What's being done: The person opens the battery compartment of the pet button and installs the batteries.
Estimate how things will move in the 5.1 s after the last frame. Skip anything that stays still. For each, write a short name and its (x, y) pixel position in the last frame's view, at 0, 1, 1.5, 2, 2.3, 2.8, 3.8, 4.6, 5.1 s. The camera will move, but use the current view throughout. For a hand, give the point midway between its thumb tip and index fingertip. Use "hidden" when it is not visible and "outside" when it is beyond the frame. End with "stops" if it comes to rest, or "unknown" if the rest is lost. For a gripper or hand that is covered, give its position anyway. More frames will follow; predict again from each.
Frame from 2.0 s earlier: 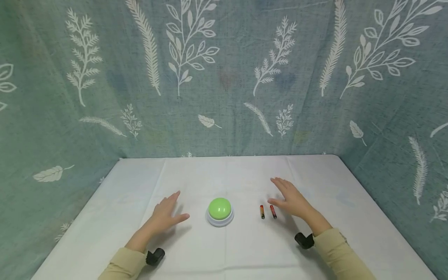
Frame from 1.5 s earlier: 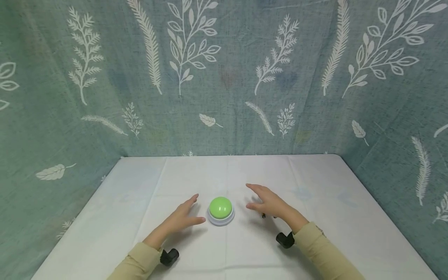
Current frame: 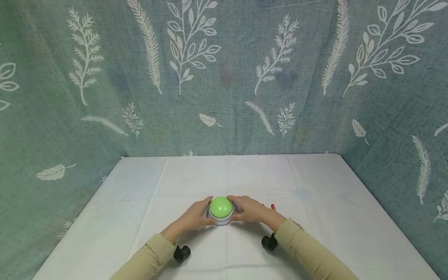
green and white pet button: (221, 210) (221, 210) (222, 210) (223, 207) (224, 204) (224, 198) stops
left hand: (207, 208) (208, 210) (210, 209) (211, 204) (211, 199) (210, 194) (210, 192) (209, 194) (213, 198)
right hand: (219, 207) (220, 209) (220, 208) (221, 205) (223, 202) (223, 195) (225, 191) (223, 197) (224, 197)

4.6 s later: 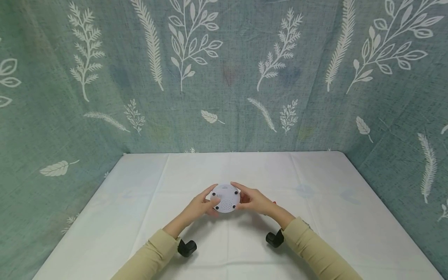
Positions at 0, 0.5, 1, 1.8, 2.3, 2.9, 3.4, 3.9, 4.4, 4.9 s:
white battery cover: (225, 191) (226, 189) (227, 188) (226, 189) (226, 190) (228, 196) stops
left hand: (211, 191) (214, 196) (212, 196) (214, 197) (214, 199) (217, 204) stops

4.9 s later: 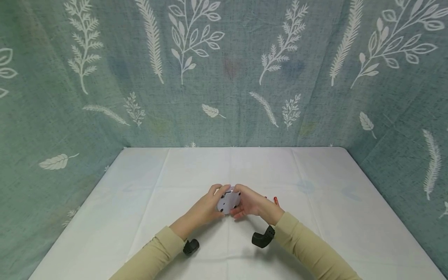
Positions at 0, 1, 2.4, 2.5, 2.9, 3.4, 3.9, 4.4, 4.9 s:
green and white pet button: (228, 200) (223, 193) (219, 191) stops
white battery cover: (231, 194) (231, 200) (269, 194) (275, 193) (289, 202) (291, 205) stops
left hand: (219, 200) (213, 192) (208, 190) stops
right hand: (223, 194) (221, 189) (262, 186) (268, 187) (281, 196) (282, 200) (283, 201) (277, 197) (269, 198)

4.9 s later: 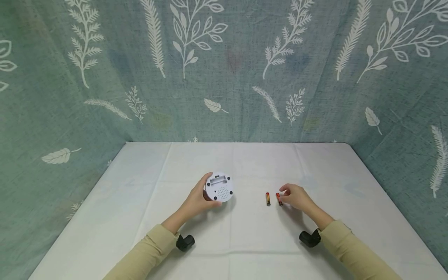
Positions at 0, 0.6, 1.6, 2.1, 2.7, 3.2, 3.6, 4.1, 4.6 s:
green and white pet button: (219, 187) (220, 188) (223, 198) stops
red and black battery: (279, 199) (278, 198) (276, 193) (268, 190) (245, 187) (230, 189) (227, 190) (223, 190) (222, 190)
left hand: (209, 187) (210, 187) (212, 196) stops
right hand: (271, 194) (268, 198) (265, 192) (257, 191) (238, 189) (223, 190) stops

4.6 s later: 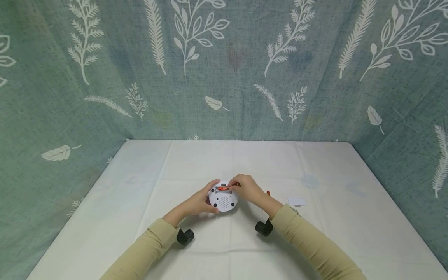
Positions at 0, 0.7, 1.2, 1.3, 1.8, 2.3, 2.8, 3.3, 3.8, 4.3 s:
right hand: (221, 188) (222, 187) (223, 188) (223, 188) (223, 188) (222, 187) (222, 188) (229, 183) (249, 182) (258, 192)

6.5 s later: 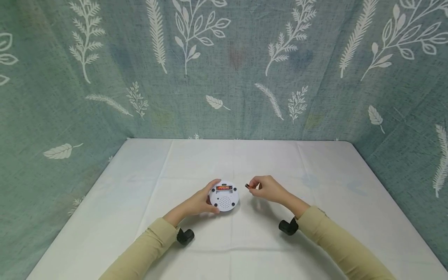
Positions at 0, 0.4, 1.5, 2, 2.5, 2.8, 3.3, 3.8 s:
red and black battery: (250, 187) (234, 186) (223, 189) stops
right hand: (241, 191) (226, 188) (215, 191) (215, 192) (213, 194) (213, 187) stops

